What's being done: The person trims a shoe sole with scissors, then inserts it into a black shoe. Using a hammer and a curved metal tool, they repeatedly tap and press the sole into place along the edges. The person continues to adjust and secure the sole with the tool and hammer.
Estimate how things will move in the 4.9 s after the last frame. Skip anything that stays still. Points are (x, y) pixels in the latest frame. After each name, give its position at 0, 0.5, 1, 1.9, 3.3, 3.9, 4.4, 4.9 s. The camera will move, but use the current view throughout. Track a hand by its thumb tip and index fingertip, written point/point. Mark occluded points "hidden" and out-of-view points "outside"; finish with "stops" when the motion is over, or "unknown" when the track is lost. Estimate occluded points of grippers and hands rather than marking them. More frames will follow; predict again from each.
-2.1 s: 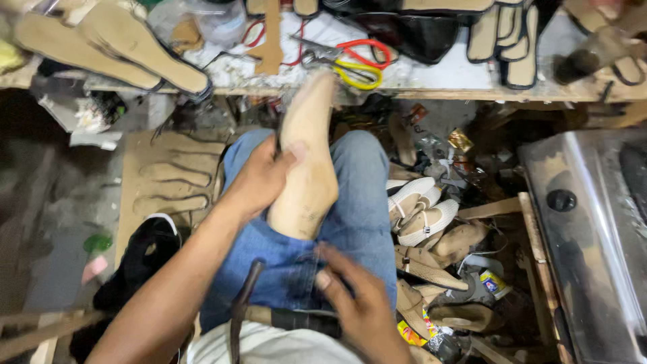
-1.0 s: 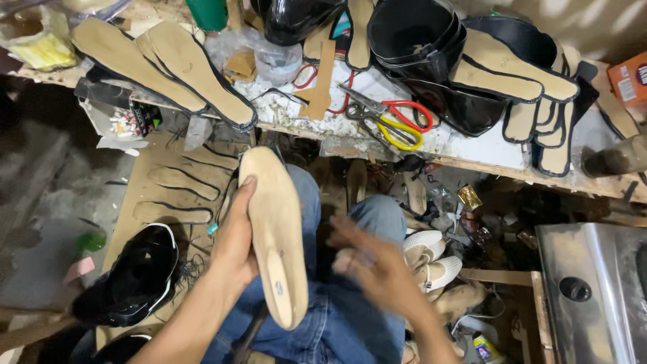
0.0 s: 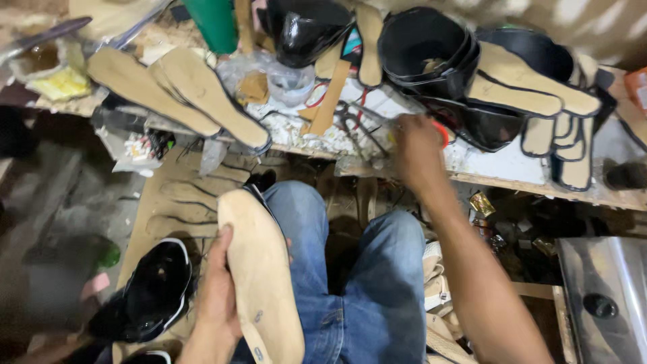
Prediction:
wooden shoe last with insole: (260, 275) (269, 281) (299, 284) (317, 285) (300, 311) (317, 325) (329, 334) (303, 339)
scissors with red and yellow handles: (409, 129) (433, 146) (420, 196) (377, 298) (365, 314) (374, 305) (383, 301) (395, 307)
left hand: (227, 229)/(273, 231) (255, 240)/(259, 216) (286, 237)/(292, 212) (303, 252)/(311, 220) (275, 276)/(287, 234) (306, 294)/(320, 257) (329, 305)/(338, 272) (332, 327)/(341, 278)
right hand: (399, 135)/(397, 122) (440, 154)/(432, 150) (443, 187)/(404, 209) outside/(382, 273) (364, 352)/(369, 285) (369, 335)/(381, 285) (374, 333)/(392, 280) (396, 346)/(402, 286)

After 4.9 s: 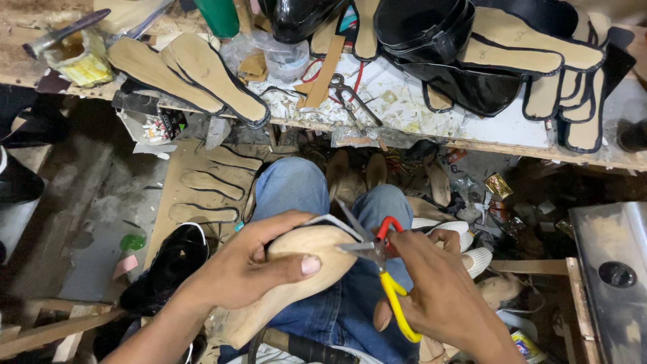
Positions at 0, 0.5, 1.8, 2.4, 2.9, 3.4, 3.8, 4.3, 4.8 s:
wooden shoe last with insole: (288, 278) (283, 279) (190, 161) (202, 190) (166, 191) (193, 198) (197, 190) (257, 187) (321, 209)
scissors with red and yellow handles: (384, 261) (404, 259) (354, 268) (351, 270) (355, 279) (359, 277) (361, 269) (408, 160) (419, 105)
left hand: (313, 266)/(326, 228) (315, 266)/(327, 235) (267, 219)/(253, 181) (273, 245)/(278, 224) (262, 259)/(267, 250) (274, 274)/(276, 256) (272, 269)/(277, 253) (290, 263)/(283, 222) (314, 273)/(310, 213)
right hand: (385, 298)/(391, 241) (394, 263)/(398, 244) (332, 314)/(355, 246) (323, 318)/(356, 243) (366, 301)/(364, 261) (365, 303)/(364, 264) (348, 317)/(360, 255) (397, 186)/(417, 176) (394, 118)/(405, 97)

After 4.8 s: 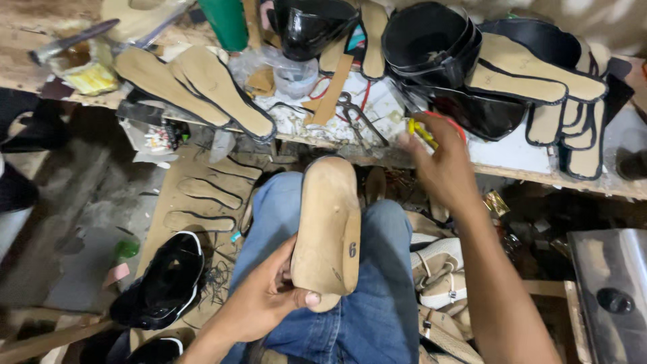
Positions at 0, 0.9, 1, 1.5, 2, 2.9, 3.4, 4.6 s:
wooden shoe last with insole: (328, 231) (399, 270) (438, 264) outside outside (353, 299) (341, 303) (347, 252)
left hand: (319, 297)/(315, 233) (368, 204)/(387, 182) (369, 211)/(383, 189) (260, 198)/(271, 189) (301, 215)/(310, 207) (333, 254)/(380, 287) (337, 258)/(372, 288) (298, 260)/(304, 221)
right hand: (402, 142)/(413, 120) (423, 348)/(418, 318) (458, 343)/(449, 313) outside outside (415, 255)/(413, 222) (404, 249)/(395, 232) (413, 220)/(420, 202)

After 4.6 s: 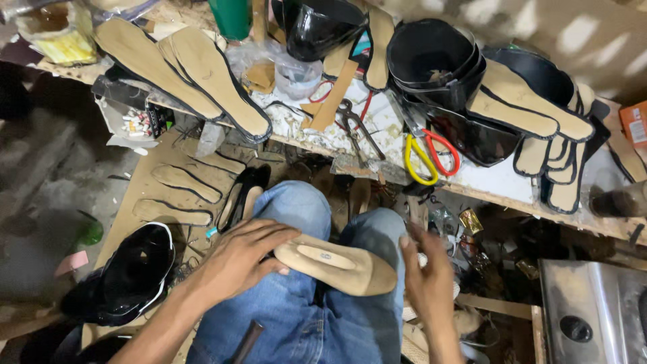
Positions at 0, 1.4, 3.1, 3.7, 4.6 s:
glossy black shoe upper with white toe edge: (126, 273) (126, 273) (104, 273) (66, 246) outside
glossy black shoe upper: hidden hidden hidden (185, 232) (370, 187)
folded bundle of glossy black uppers: (318, 27) (401, 38) hidden hidden hidden
tan insole with black edging: (337, 59) (324, 25) hidden hidden (308, 37)
left hand: (283, 271)/(293, 230) (364, 70)/(371, 36) (123, 290)/(99, 275) (55, 320)/(45, 309) outside
right hand: (403, 239)/(411, 220) (410, 107)/(419, 101) unknown

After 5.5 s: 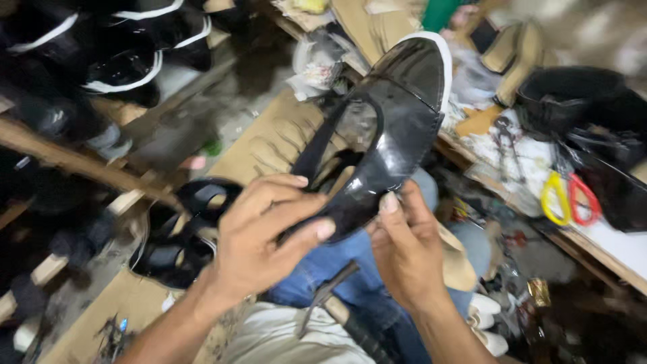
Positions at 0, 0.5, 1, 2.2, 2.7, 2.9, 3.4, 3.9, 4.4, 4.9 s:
wooden shoe last with insole: (453, 258) (453, 258) (453, 258) (444, 244) (458, 253) stops
glossy black shoe upper with white toe edge: (374, 142) (447, 225) (547, 292) outside outside outside (500, 254) (441, 314) (442, 292) (474, 255)
left hand: (319, 219)/(314, 196) (419, 154)/(436, 162) (512, 200)/(520, 210) (397, 224)/(412, 193) (436, 205)/(445, 189) (453, 222)/(460, 206) (513, 231)/(515, 200) (464, 305)/(487, 281) (476, 271)/(500, 248) (413, 204)/(419, 185)
right hand: (388, 210)/(380, 189) (560, 338)/(573, 264) outside/(578, 340) outside outside outside outside/(529, 317) (617, 333)/outside (500, 319)/(491, 297) (531, 297)/(519, 279)

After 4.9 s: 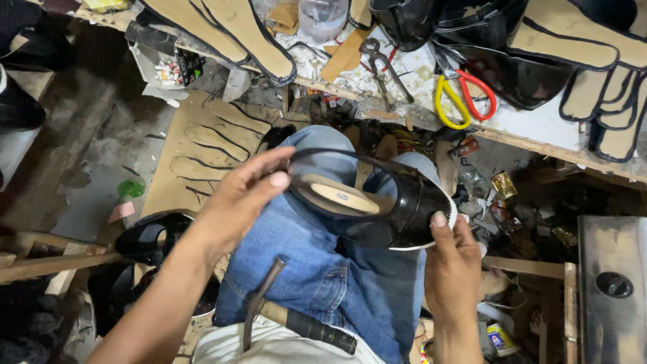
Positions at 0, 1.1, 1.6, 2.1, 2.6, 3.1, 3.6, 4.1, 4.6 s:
wooden shoe last with insole: (344, 198) (362, 225) (359, 229) (355, 227) (370, 220) (385, 184) (359, 199) (313, 196) (312, 200)
glossy black shoe upper with white toe edge: (374, 202) (366, 226) (367, 226) (365, 230) (375, 217) (411, 185) (380, 191) (326, 197) (327, 198)
left hand: (285, 181)/(294, 155) (321, 244)/(316, 195) (319, 243)/(312, 202) (316, 237)/(310, 201) (328, 227)/(321, 190) (346, 205)/(337, 168) (272, 197)/(278, 154) (265, 202)/(251, 181) (277, 215)/(251, 185)
right hand: (442, 219)/(433, 203) (439, 233)/(428, 221) (436, 238)/(429, 226) (431, 233)/(424, 229) (445, 234)/(438, 225) (490, 214)/(494, 207) (471, 198)/(467, 193) (395, 196)/(388, 189) (400, 196)/(392, 195)

